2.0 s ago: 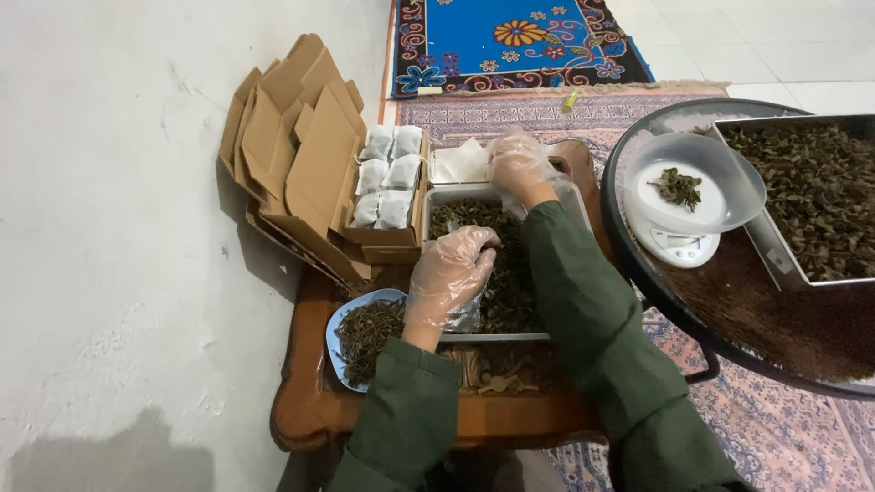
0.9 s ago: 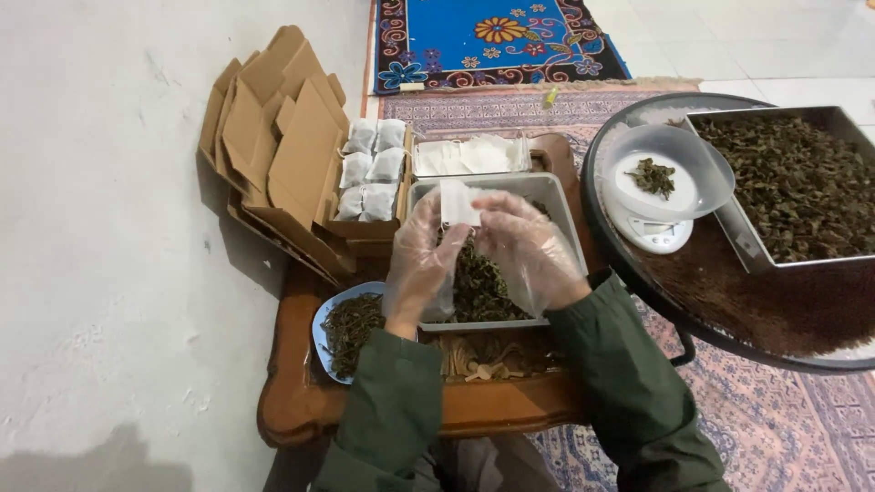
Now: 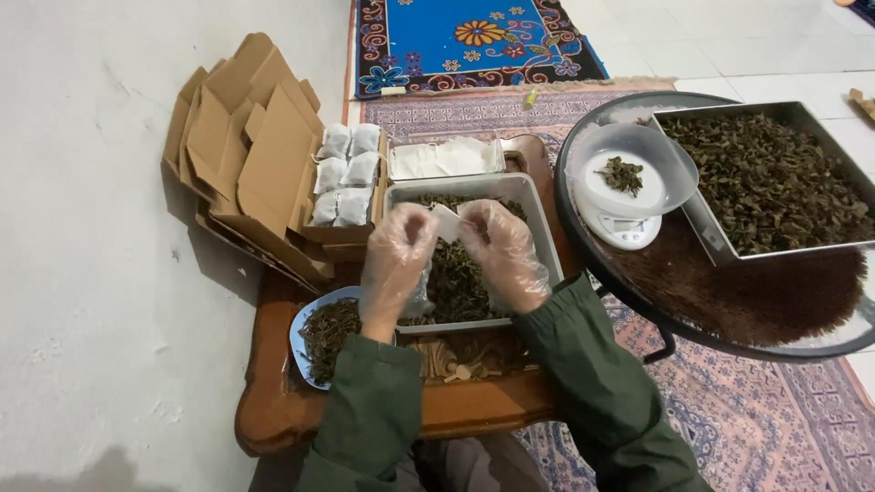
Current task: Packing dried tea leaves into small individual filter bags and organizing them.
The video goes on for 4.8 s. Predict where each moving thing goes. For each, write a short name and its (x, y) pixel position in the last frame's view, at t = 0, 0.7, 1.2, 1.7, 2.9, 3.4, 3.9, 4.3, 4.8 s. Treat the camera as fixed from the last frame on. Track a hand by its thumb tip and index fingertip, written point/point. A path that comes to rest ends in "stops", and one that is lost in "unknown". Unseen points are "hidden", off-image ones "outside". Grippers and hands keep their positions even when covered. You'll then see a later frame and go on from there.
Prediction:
left hand: (432, 221)/(431, 220) (442, 224)/(441, 224) (444, 228)/(448, 232) (445, 236)/(444, 236) (444, 229)/(443, 223) (453, 243)/(462, 207) (458, 237)/(453, 217) stops
right hand: (458, 227)/(459, 220) (447, 234)/(451, 225) (451, 234)/(457, 231) (459, 227)/(456, 231) (446, 253)/(436, 229) (452, 237)/(454, 232) (632, 171)/(602, 161) (624, 169)/(623, 161) (631, 173)/(624, 167)

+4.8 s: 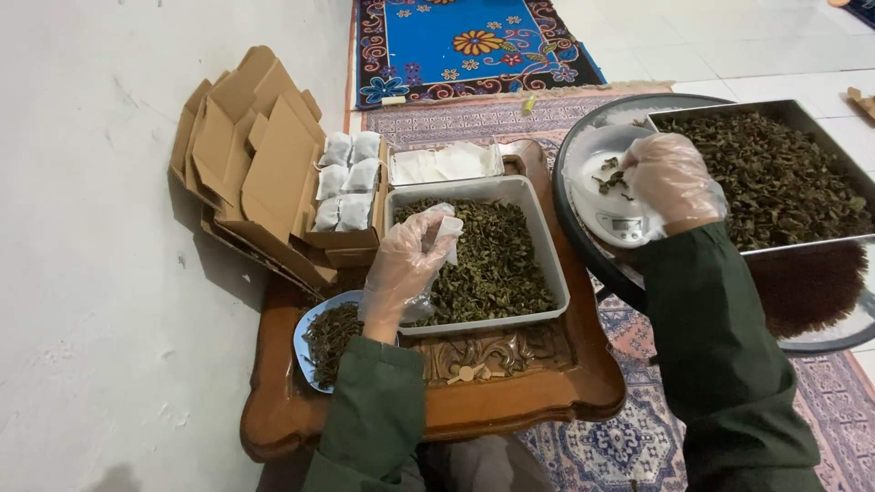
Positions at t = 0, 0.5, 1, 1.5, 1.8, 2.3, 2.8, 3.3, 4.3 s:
pinch of dried tea leaves: (618, 175) (581, 156) (454, 209) (450, 217) (452, 217) (454, 226) hidden hidden hidden
pinch of dried tea leaves: hidden hidden hidden hidden hidden hidden (616, 171) (607, 171) (597, 148)
left hand: (455, 239)/(451, 215) (455, 240)/(450, 216) (456, 237)/(449, 219) (455, 237)/(448, 221) (457, 237)/(449, 221) (458, 238)/(450, 220) (446, 238)/(446, 210) (450, 241)/(448, 218) (445, 241)/(443, 232)
right hand: (627, 172)/(620, 167) (581, 155)/(577, 147) (460, 217)/(455, 200) (456, 222)/(449, 203) (455, 211)/(451, 204) (470, 210)/(463, 202) (630, 187)/(609, 159) (614, 182)/(597, 166) (593, 155)/(591, 148)

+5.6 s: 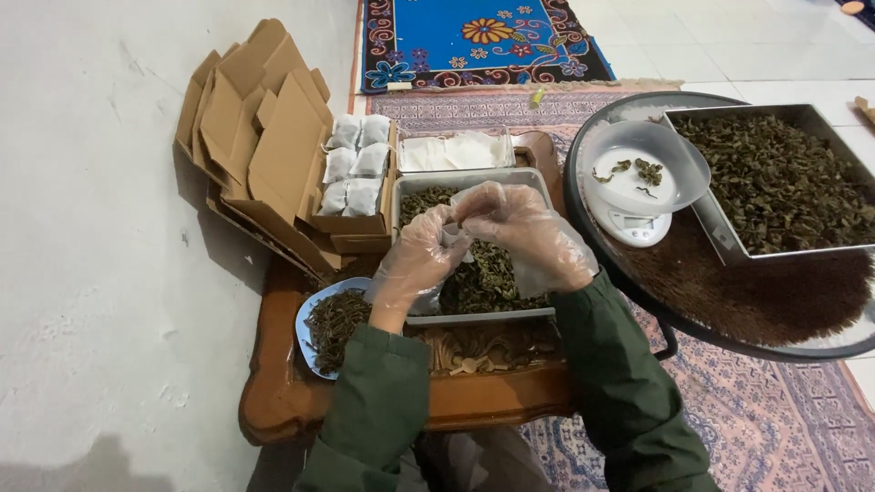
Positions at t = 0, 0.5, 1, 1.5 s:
left hand: (465, 237)/(462, 228) (470, 238)/(466, 223) (466, 233)/(456, 211) (469, 243)/(466, 232)
right hand: (459, 230)/(451, 215) (457, 220)/(451, 211) (453, 215)/(444, 213) (452, 246)/(449, 240)

